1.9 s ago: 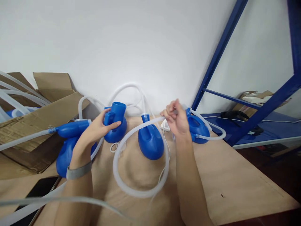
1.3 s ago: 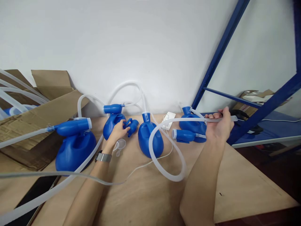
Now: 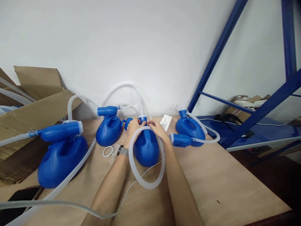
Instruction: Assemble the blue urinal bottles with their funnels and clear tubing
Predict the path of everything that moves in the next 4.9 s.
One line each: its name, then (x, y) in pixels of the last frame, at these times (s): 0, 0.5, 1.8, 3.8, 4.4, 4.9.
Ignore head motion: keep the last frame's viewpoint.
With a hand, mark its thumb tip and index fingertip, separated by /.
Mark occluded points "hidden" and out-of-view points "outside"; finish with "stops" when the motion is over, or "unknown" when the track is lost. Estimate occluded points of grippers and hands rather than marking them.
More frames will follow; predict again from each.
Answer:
blue urinal bottle: (146, 146) (148, 147) (147, 153) (144, 159) stops
clear corrugated tube with cap: (143, 183) (147, 183) (141, 193) (145, 199) stops
left hand: (145, 122)/(142, 124) (144, 119)/(145, 123) (140, 121)/(143, 119) (137, 124)/(130, 128) stops

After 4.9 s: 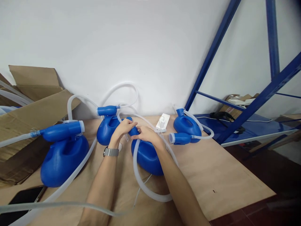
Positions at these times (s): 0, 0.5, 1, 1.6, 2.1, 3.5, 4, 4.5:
blue urinal bottle: (147, 154) (147, 156) (148, 156) (148, 155) (148, 156) (150, 159) stops
clear corrugated tube with cap: (149, 192) (152, 194) (153, 194) (153, 195) hidden (164, 205) stops
right hand: (131, 139)/(134, 135) (131, 139)/(133, 136) (132, 140)/(133, 135) (132, 140)/(133, 136) (132, 141)/(133, 137) (130, 150)/(130, 144) (130, 150)/(131, 144) (130, 151)/(133, 146)

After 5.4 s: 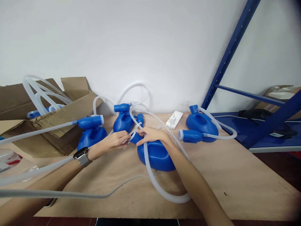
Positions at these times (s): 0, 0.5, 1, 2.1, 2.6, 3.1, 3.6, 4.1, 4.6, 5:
blue urinal bottle: (155, 153) (155, 155) (155, 154) (155, 154) (155, 152) (158, 134) (154, 137) stops
clear corrugated tube with cap: (165, 195) (165, 195) (165, 195) (165, 195) (165, 195) (165, 195) (165, 195) (147, 164) (137, 164) (148, 180)
white plastic ring: (133, 136) (130, 139) (131, 137) (131, 136) (124, 140) (114, 147) (112, 149) (110, 151) stops
left hand: (128, 143)/(130, 141) (126, 142)/(130, 142) (127, 143)/(130, 141) (137, 128)/(128, 132) (125, 140)/(122, 144) (124, 149)/(119, 152) (122, 149)/(121, 146) (144, 178)/(150, 165) (176, 187)/(181, 187) (142, 176)/(151, 173)
right hand: (136, 146)/(136, 141) (136, 150)/(137, 144) (136, 148)/(137, 143) (136, 150)/(138, 144) (137, 142)/(138, 137) (146, 114)/(150, 111) (164, 153)/(165, 140) (166, 157)/(167, 154) (165, 148)/(163, 136) (179, 158)/(170, 138)

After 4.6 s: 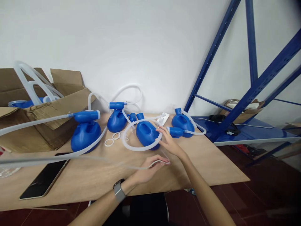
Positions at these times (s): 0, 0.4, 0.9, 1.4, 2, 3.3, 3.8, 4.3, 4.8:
blue urinal bottle: (147, 133) (147, 133) (149, 135) (147, 137) (147, 139) (145, 141) (146, 141) stops
clear corrugated tube with cap: (136, 149) (145, 162) (147, 175) (147, 175) (147, 175) (147, 175) (147, 175) (156, 185) (157, 190)
white plastic ring: (109, 143) (109, 143) (116, 131) (123, 121) (127, 124) (126, 127) (126, 129) (129, 131) (129, 131)
left hand: (165, 163)/(168, 165) (138, 161)/(145, 159) (114, 143)/(115, 140) (126, 123)/(126, 119) (131, 126)/(132, 124) (135, 134)/(137, 126) (129, 131)/(130, 125) (124, 140)/(127, 138) (120, 122)/(120, 127)
right hand: (156, 139)/(155, 131) (166, 149)/(160, 133) (141, 121)/(144, 116) (137, 129)/(137, 121) (138, 133)/(136, 130) (140, 132)/(136, 129) (141, 128)/(140, 130) (156, 129)/(158, 135) (146, 131)/(142, 129)

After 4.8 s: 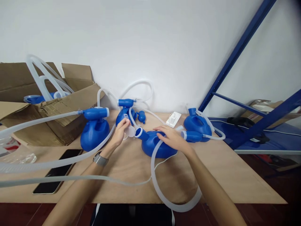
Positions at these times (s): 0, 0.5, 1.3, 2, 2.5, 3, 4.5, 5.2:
clear corrugated tube with cap: (170, 205) (171, 201) (169, 197) (169, 197) (167, 194) (167, 194) (174, 206) (178, 206)
translucent lid with attached ring: (129, 131) (126, 137) stops
left hand: (130, 121)/(129, 127) (148, 123)/(150, 130) (147, 133)/(154, 131) (149, 130)/(150, 130) (127, 127)/(128, 128) (132, 134)/(138, 132) (142, 135)/(147, 122) (145, 136)/(146, 125)
right hand: (158, 133)/(153, 130) (150, 136)/(152, 134) (154, 126)/(156, 133) (149, 131)/(153, 134) (149, 130)/(154, 133) (151, 129)/(155, 131) (159, 131)/(156, 133) (157, 130)/(156, 132)

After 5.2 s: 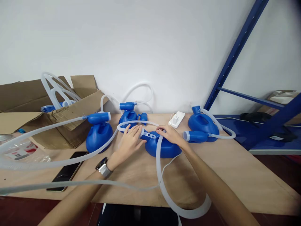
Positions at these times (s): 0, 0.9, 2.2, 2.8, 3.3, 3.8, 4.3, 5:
clear corrugated tube with cap: (177, 209) (173, 205) (164, 199) (164, 199) (171, 207) (170, 204) (173, 205) (173, 204)
left hand: (144, 137)/(144, 126) (149, 136)/(142, 125) (146, 140)/(140, 129) (143, 139)/(137, 131) (149, 133)/(150, 134) (147, 132)/(148, 134) stops
right hand: (156, 130)/(155, 132) (159, 133)/(157, 133) (153, 130)/(157, 134) (153, 131)/(156, 134) (152, 136)/(154, 133) (150, 134)/(152, 133) stops

